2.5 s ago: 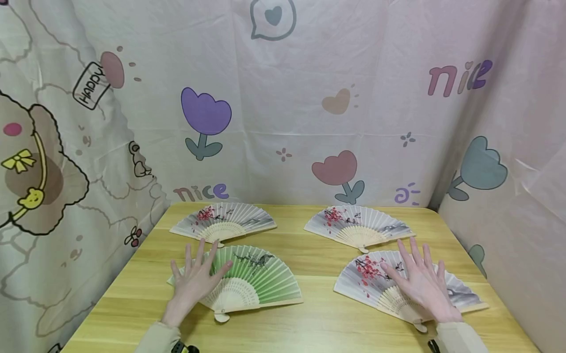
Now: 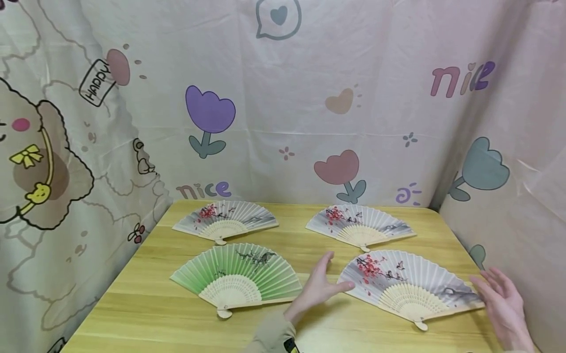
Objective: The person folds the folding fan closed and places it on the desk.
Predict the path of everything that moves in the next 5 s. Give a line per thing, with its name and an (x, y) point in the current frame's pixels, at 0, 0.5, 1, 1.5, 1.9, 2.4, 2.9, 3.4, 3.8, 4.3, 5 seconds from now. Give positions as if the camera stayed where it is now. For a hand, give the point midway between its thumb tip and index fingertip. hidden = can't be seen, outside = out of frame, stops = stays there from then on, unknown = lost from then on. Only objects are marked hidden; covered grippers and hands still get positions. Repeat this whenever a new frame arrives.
white folding fan with red blossoms: (409, 285) (410, 285) (410, 286) (407, 292) (405, 293) (399, 289) (396, 273) (388, 258) (381, 245) (359, 239) (336, 249)
left hand: (339, 270) (348, 279) (349, 281) (349, 287) (349, 288) (346, 284) (341, 273) (334, 260) (326, 251) (309, 241) (299, 240)
right hand: (486, 278) (468, 277) (463, 279) (457, 283) (451, 286) (452, 282) (454, 275) (443, 268) (416, 260) (377, 261) (344, 275)

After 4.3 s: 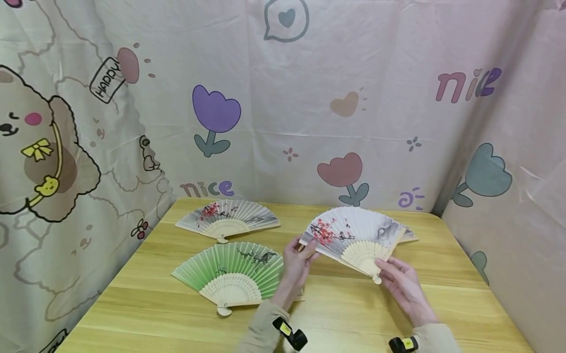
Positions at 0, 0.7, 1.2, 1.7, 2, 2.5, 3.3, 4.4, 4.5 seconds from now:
white folding fan with red blossoms: (360, 241) (336, 251) (328, 258) (325, 263) (324, 265) (325, 269) (324, 273) stops
right hand: (377, 264) (344, 277) (332, 283) (327, 290) (327, 294) (324, 297) stops

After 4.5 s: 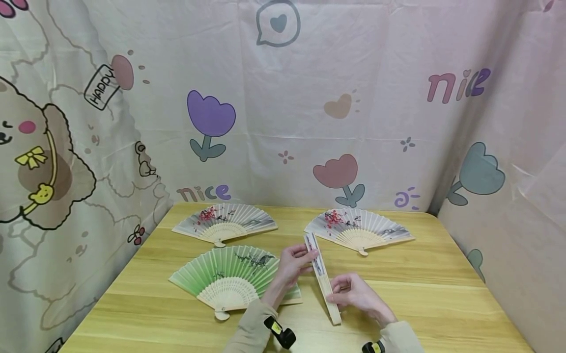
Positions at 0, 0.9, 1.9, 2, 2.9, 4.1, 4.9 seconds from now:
white folding fan with red blossoms: (322, 277) (345, 281) (357, 290) stops
left hand: (311, 253) (331, 260) (342, 266) (343, 266) (346, 265) (343, 256) (333, 247)
right hand: (324, 301) (348, 303) (363, 308) (363, 308) (364, 308) (364, 272) (377, 252)

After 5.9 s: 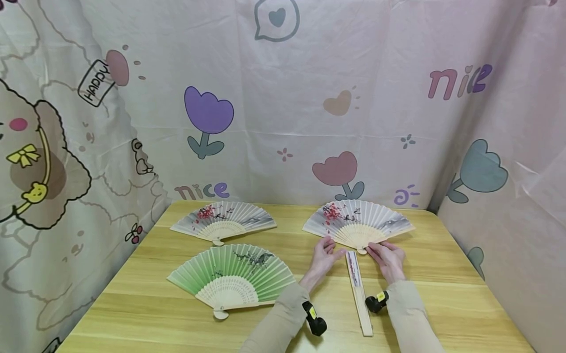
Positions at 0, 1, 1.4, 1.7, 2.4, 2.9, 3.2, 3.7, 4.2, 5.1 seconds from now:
white folding fan with red blossoms: (358, 225) (350, 220) (345, 221) (341, 221) (333, 224) (326, 232) (325, 237) (324, 244) (324, 249) (319, 259)
left hand: (332, 245) (322, 235) (315, 233) (313, 232) (307, 234) (304, 238) (307, 241) (312, 244) stops
right hand: (370, 244) (361, 245) (356, 245) (353, 246) (342, 250) (333, 259) (327, 265) (321, 271) (318, 276) (316, 288)

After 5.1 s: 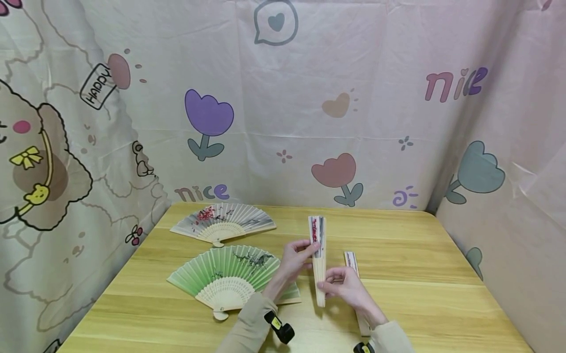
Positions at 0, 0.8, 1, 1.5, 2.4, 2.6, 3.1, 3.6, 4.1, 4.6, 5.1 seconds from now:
white folding fan with red blossoms: (318, 259) (318, 262) (319, 262) (320, 263) (321, 264) (321, 264) (321, 263) (321, 264) (323, 266) (330, 269) (335, 277)
left hand: (314, 248) (315, 248) (315, 247) (315, 247) (315, 244) (314, 244) (314, 242) (314, 244) (317, 248) (323, 251) (328, 260)
right hand: (315, 289) (315, 291) (316, 292) (318, 293) (320, 292) (320, 293) (321, 292) (321, 293) (321, 296) (331, 291) (337, 294)

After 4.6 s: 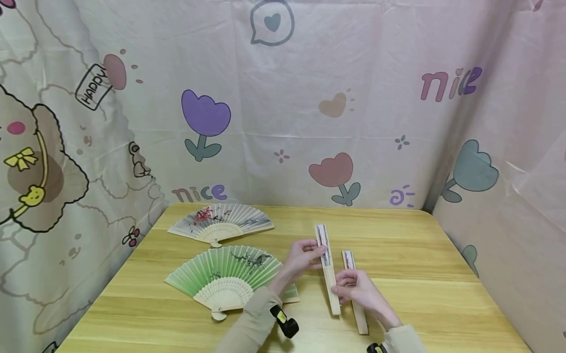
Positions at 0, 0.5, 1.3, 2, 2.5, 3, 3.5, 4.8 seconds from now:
white folding fan with red blossoms: (328, 268) (333, 276) (335, 283) (336, 286) stops
left hand: (321, 250) (326, 259) (327, 266) (328, 268) (321, 269) (315, 261) (306, 253) (180, 266)
right hand: (329, 290) (335, 293) (335, 294) (337, 291) (339, 289) (333, 281) (322, 276) (281, 300)

